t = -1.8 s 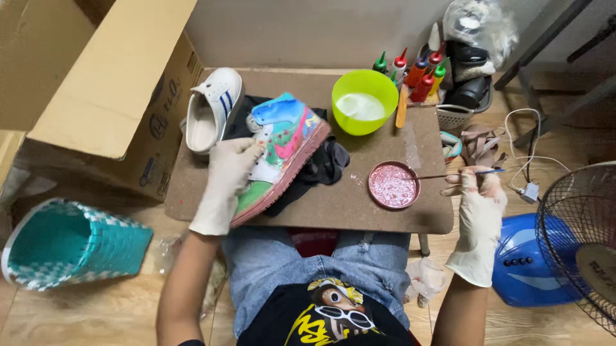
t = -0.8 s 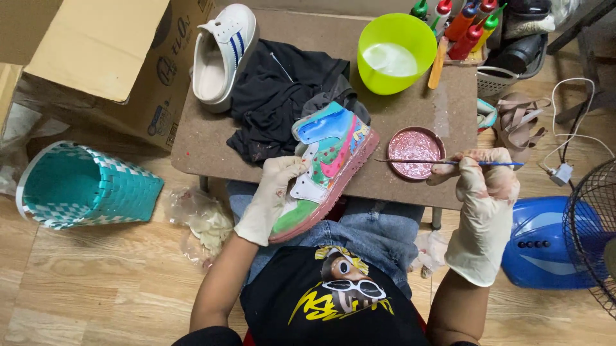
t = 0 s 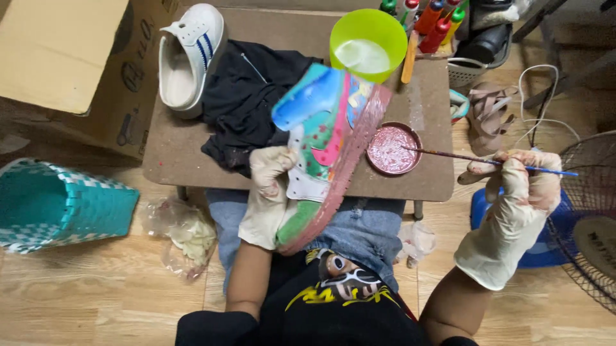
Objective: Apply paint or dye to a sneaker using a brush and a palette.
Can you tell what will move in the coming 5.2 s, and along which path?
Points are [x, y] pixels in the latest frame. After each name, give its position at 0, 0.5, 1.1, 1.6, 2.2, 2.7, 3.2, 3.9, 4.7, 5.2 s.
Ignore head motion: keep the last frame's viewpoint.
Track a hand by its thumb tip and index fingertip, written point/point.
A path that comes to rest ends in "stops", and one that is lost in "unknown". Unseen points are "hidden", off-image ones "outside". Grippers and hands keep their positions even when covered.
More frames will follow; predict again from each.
multicolored high-top sneaker: [325, 154] [333, 161] [336, 162] [333, 158] [335, 159] [337, 157] [335, 161] [334, 161] stops
thin blue-handled paintbrush: [489, 161] [450, 154] [439, 144] [428, 143] [429, 140] [433, 138] [435, 135] [424, 138] [415, 145] [410, 156]
left hand: [286, 161]/[290, 170] [314, 154]/[318, 164] [316, 154]/[321, 157] [314, 154]/[318, 157] [315, 157]/[317, 161] [317, 155]/[320, 158] [317, 156]/[320, 158] [315, 155]/[318, 159] stops
right hand: [513, 156]/[517, 164] [469, 149]/[472, 153] [453, 138]/[454, 141] [442, 138]/[440, 138] [443, 137]/[440, 136] [445, 135]/[444, 133] [445, 136]/[449, 134] [432, 139]/[430, 138] [424, 146]/[419, 144] [417, 155]/[412, 155]

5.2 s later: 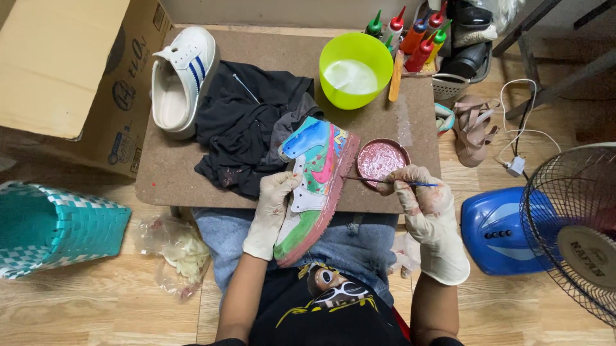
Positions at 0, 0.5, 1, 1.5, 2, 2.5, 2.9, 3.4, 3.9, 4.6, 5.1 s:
thin blue-handled paintbrush: [390, 182] [395, 156] [401, 158] [392, 160] [395, 158] [392, 164] [384, 168] [379, 165] [386, 177] [395, 178] [389, 170]
left hand: [298, 178]/[301, 185] [296, 177]/[299, 180] [294, 174]/[297, 177] [293, 175]/[296, 179] [293, 172]/[295, 178] [282, 163]/[295, 167] [282, 168]/[298, 165] [285, 180]/[312, 181] [283, 161]/[308, 151] [291, 167]/[305, 150] [290, 168]/[306, 153]
right hand: [396, 181]/[392, 180] [404, 158]/[401, 154] [404, 158]/[399, 155] [406, 159]/[400, 158] [413, 155]/[409, 155] [402, 162]/[402, 163] [391, 169]/[388, 171] [385, 167]/[383, 166] [398, 177]/[386, 173] [397, 172]/[386, 167] [392, 167]/[384, 162]

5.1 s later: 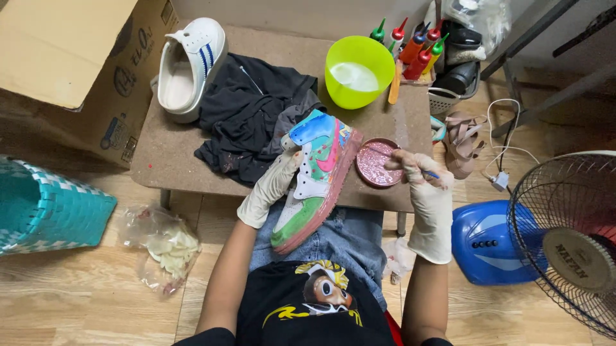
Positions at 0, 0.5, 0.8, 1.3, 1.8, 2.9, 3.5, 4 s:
thin blue-handled paintbrush: [399, 161] [396, 162] [393, 161] [393, 163] [399, 165] [389, 166] [370, 169] [345, 199]
left hand: [301, 154]/[315, 144] [299, 154]/[314, 148] [300, 155]/[314, 145] [300, 155]/[315, 151] [299, 156]/[311, 146] [300, 155]/[312, 148] [302, 162]/[306, 155] [303, 153]/[308, 141]
right hand: [404, 158]/[394, 154] [407, 161]/[396, 159] [402, 161]/[391, 158] [407, 158]/[396, 166] [414, 156]/[403, 169] [398, 156]/[392, 176] [377, 161]/[381, 181] [340, 189]/[345, 184]

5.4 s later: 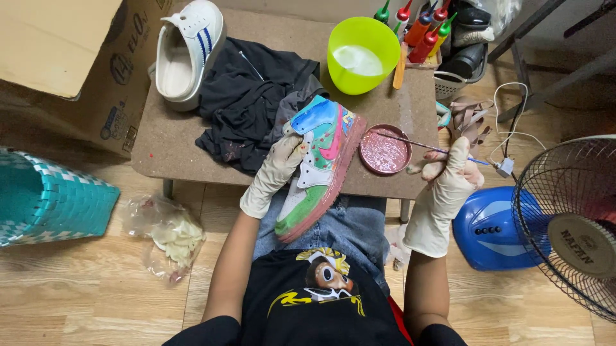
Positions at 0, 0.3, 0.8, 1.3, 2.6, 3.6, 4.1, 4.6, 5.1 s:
thin blue-handled paintbrush: [430, 148] [436, 152] [416, 147] [390, 143] [368, 166] [420, 141] [416, 141] [407, 147] [411, 146]
left hand: [306, 146]/[310, 135] [305, 146]/[309, 135] [304, 147]/[308, 136] [305, 147]/[307, 135] [303, 148]/[305, 142] [293, 151]/[303, 143] stops
right hand: [466, 143]/[437, 165] [473, 150]/[444, 157] [441, 146]/[416, 168] [395, 145]/[392, 146] [371, 163]/[378, 174] [425, 139]/[425, 151] [420, 140]/[423, 143] [409, 145]/[414, 150] [415, 147]/[419, 148]

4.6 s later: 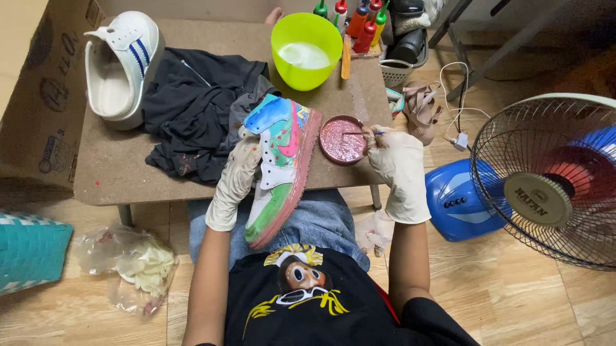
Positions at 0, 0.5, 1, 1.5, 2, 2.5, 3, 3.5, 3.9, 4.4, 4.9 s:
thin blue-handled paintbrush: [364, 133] [367, 132] [368, 128] [368, 126] [365, 127] [360, 131] [368, 149] [373, 151] [372, 154] [369, 166] [388, 157]
round dish of pink paint: [344, 139] [344, 139] [344, 139] [344, 139] [344, 139] [337, 150] [340, 171] [343, 174] [347, 177] [348, 178] [353, 188]
left hand: [256, 155]/[263, 142] [256, 154]/[261, 142] [257, 153]/[261, 143] [259, 150]/[264, 142] [260, 154]/[266, 142] [261, 156]/[268, 144] [265, 187]/[255, 159] [359, 215]/[333, 166] [360, 199]/[317, 149] [362, 206]/[321, 147] [365, 221]/[323, 157]
right hand: [365, 131]/[371, 135] [371, 132]/[375, 132] [371, 130]/[372, 127] [370, 130]/[372, 125] [365, 128]/[369, 126] [364, 126]/[366, 138] [374, 146]/[373, 151] [377, 147]/[377, 160] [378, 151]/[380, 157] [377, 160]/[374, 169] [395, 146]/[389, 152]

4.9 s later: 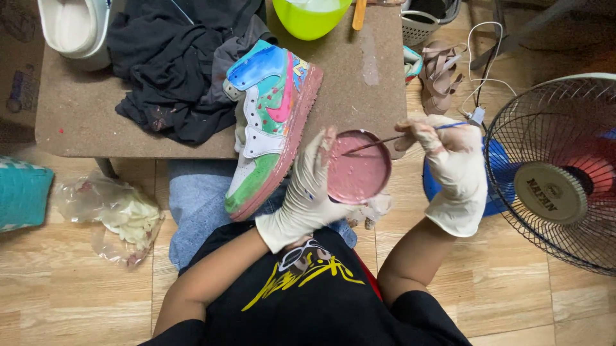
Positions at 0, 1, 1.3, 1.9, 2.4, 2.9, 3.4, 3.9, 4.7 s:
thin blue-handled paintbrush: [402, 136] [392, 181] [381, 183] [373, 195] [401, 182] [379, 181] [373, 182] [380, 190] [360, 215]
round dish of pink paint: [357, 167] [341, 203] [332, 200] [317, 222] [309, 204] [292, 218] [307, 215] [306, 227] [312, 211]
left hand: [365, 205]/[327, 130] [354, 263]/[260, 137] [337, 276]/[244, 138] [314, 288]/[278, 174] [289, 267]/[302, 229] [268, 277]/[307, 144] [276, 224]/[310, 131] [278, 267]/[322, 154] [283, 261]/[306, 182]
right hand: [413, 125]/[404, 130] [411, 183]/[416, 197] [399, 186]/[407, 195] [395, 196]/[394, 207] [420, 182]/[423, 202] [391, 183]/[398, 198] [388, 180]/[390, 192] [392, 187]/[398, 202] [382, 225]/[384, 225]

